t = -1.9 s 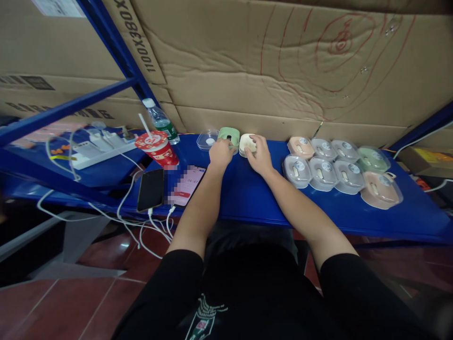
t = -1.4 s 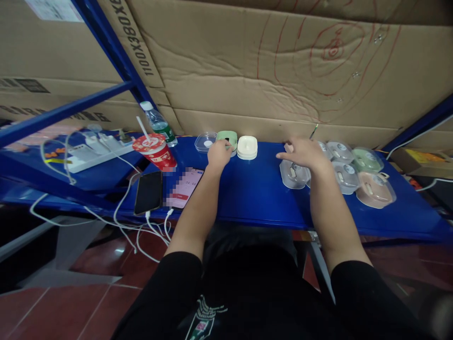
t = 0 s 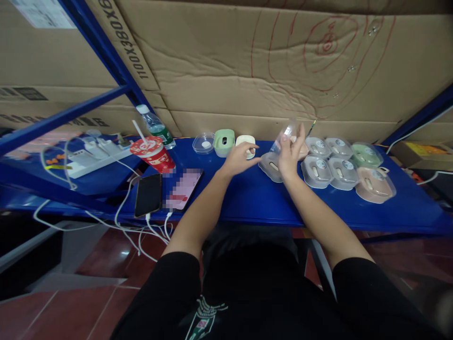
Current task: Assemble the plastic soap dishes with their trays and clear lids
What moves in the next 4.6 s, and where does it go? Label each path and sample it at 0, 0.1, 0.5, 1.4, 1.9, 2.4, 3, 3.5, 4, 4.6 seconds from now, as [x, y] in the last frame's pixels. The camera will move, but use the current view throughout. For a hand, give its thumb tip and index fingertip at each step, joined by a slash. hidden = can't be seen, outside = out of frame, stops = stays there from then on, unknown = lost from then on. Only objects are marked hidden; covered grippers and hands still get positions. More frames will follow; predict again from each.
clear soap dish lid: [286, 138] [284, 142] [236, 116] [203, 140] stops
gray soap dish body: [271, 166] [271, 166] [271, 166] [270, 166] [272, 149] [277, 146] [277, 146] [275, 146] [275, 140] [223, 133]
cream soap tray: hidden hidden hidden hidden hidden [271, 148] [246, 139] stops
clear soap dish lid: [300, 146] [300, 146] [300, 146] [300, 146] [300, 146] [300, 146] [300, 146] [300, 146] [300, 146] [285, 144]
peach soap dish body: [303, 150] [303, 150] [303, 150] [303, 150] [303, 150] [303, 150] [303, 150] [303, 150] [303, 150] [284, 146]
left hand: [259, 157]/[257, 147] [267, 161]/[268, 151] [231, 136]/[235, 132] [207, 148]/[207, 143] [263, 161]/[264, 161] [270, 162]/[262, 162] [246, 150]/[247, 145] [251, 152]/[253, 147] [264, 152]/[268, 150] [227, 144]/[231, 141]
right hand: [264, 142]/[283, 118] [260, 143]/[279, 119] [269, 137]/[287, 120] [259, 171]/[262, 153] [267, 145]/[278, 129] [280, 133]/[283, 128] [277, 133]/[283, 127] [274, 135]/[282, 127] unknown

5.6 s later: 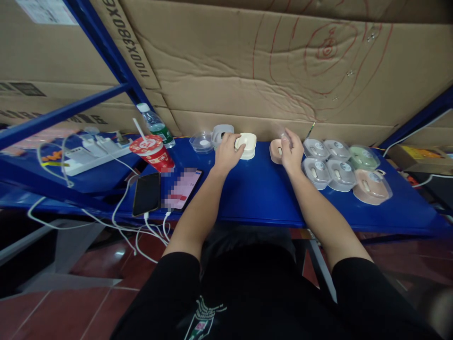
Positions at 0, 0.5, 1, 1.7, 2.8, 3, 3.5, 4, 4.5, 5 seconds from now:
clear soap dish lid: [286, 141] [230, 129] [197, 126] [201, 138] stops
peach soap dish body: [278, 151] [278, 151] [280, 150] [279, 150] [278, 137] [283, 137] [273, 137] [272, 132] [235, 120] [224, 131]
cream soap tray: hidden hidden hidden hidden [265, 136] [255, 126] [247, 141] stops
left hand: [242, 145]/[241, 136] [221, 133]/[224, 127] [191, 136]/[197, 134] [194, 135]/[190, 134] [263, 154]/[262, 154] [251, 150]/[253, 150] [246, 151]/[250, 148] [262, 152]/[261, 142] [239, 139]/[239, 135] [228, 143]/[225, 136]
right hand: [284, 135]/[282, 129] [292, 131]/[287, 125] [272, 153]/[279, 146] [270, 158]/[279, 147] [283, 137]/[272, 137] [290, 134]/[282, 136] [280, 136]/[271, 141] [285, 135]/[268, 129] [256, 152]/[262, 132] [250, 157]/[255, 139]

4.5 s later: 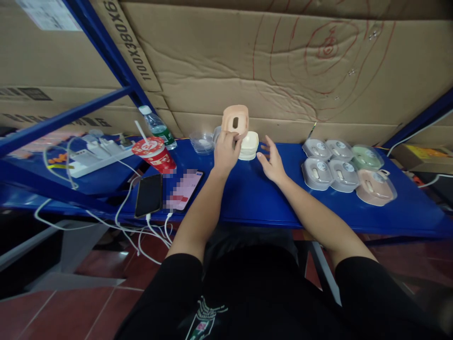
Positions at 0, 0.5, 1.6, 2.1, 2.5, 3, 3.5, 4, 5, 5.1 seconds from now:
peach soap dish body: [236, 121] [225, 132] stops
clear soap dish lid: [318, 172] [318, 172] [284, 152] [271, 133] [194, 123] [202, 137] stops
gray soap dish body: [317, 176] [317, 176] [317, 176] [317, 176] [317, 176] [317, 176] [283, 165] [279, 146] [287, 142] [284, 144]
left hand: [240, 140]/[239, 136] [229, 144]/[226, 137] [247, 144]/[243, 138] [258, 149]/[262, 146] [200, 136]/[200, 128] [207, 143]/[198, 129] [222, 132]/[220, 127] [271, 163]/[268, 164] [259, 144]/[255, 148] [256, 145]/[253, 147]
right hand: [257, 153]/[263, 133] [251, 158]/[255, 139] [271, 153]/[278, 136] [276, 136]/[293, 116] [267, 147]/[276, 129] [267, 150]/[271, 136] [272, 166]/[277, 148] [282, 133]/[284, 131] [295, 131]/[289, 127] [292, 132]/[283, 131]

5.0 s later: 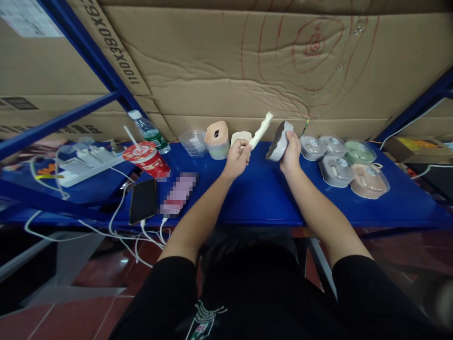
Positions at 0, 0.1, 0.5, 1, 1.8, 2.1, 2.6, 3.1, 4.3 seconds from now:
gray soap dish body: [280, 141] [277, 143] [259, 154] [272, 142] [214, 130] stops
cream soap tray: [260, 130] [252, 127] [240, 140] stops
clear soap dish lid: [311, 146] [311, 146] [311, 146] [311, 146] [311, 146] [311, 146] [311, 146] [298, 143] [242, 134]
gray soap dish body: [311, 150] [311, 150] [311, 150] [311, 150] [311, 150] [311, 150] [311, 150] [296, 147] [290, 154]
left hand: [251, 143]/[249, 148] [249, 144]/[247, 147] [246, 148]/[248, 143] [267, 161]/[269, 160] [221, 140]/[214, 128] [221, 141]/[207, 132] [220, 142]/[213, 131] [221, 141]/[210, 129] [219, 135]/[221, 129]
right hand: [287, 129]/[282, 126] [284, 130]/[276, 129] [262, 141]/[260, 140] [290, 134]/[276, 131] [254, 153]/[259, 135] [253, 154]/[258, 136] [267, 144]/[276, 129] [286, 149]/[296, 139] [281, 134]/[262, 133]

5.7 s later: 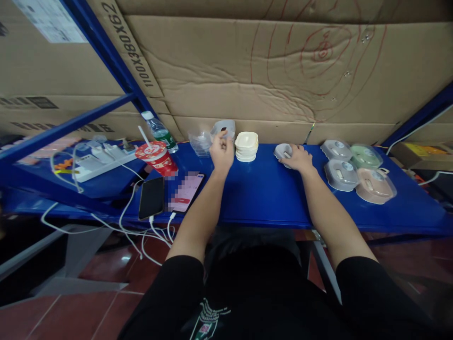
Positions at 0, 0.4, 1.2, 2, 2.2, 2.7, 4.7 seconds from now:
gray soap dish body: [285, 153] [282, 139] hidden [278, 134] [267, 125] [224, 125] [225, 129]
cream soap tray: hidden [276, 141] [254, 126] [246, 138] stops
clear soap dish lid: [342, 174] [342, 174] [342, 174] [342, 174] [342, 174] [342, 174] [201, 139]
left hand: [228, 136]/[227, 132] [274, 167]/[273, 159] [256, 149]/[257, 148] [272, 161]/[275, 153] [258, 149]/[262, 141] [229, 134]/[226, 126] [188, 131]/[183, 132]
right hand: [279, 161]/[290, 146] [284, 138]/[282, 132] unknown

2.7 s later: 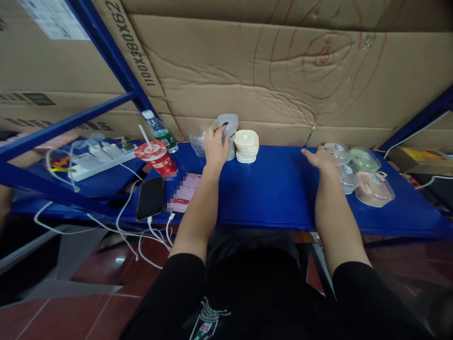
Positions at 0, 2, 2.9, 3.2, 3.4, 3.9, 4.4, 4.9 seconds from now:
clear soap dish lid: [348, 177] [201, 139] stops
gray soap dish body: [348, 181] [348, 181] [283, 141] [281, 135] [275, 135] [224, 109] [224, 123] [222, 123]
left hand: [230, 135]/[226, 127] [188, 131]/[183, 132] [272, 168]/[271, 156] [272, 167]/[271, 155] [266, 158]/[267, 154] [216, 134]/[218, 131] [221, 135]/[213, 126] [220, 137]/[209, 126]
right hand: [301, 149]/[315, 147] [282, 141]/[279, 143] [291, 135]/[280, 139] [288, 140]/[275, 133] [287, 142]/[271, 133] [246, 177]/[252, 171] [253, 173]/[254, 171] [258, 163]/[258, 161]

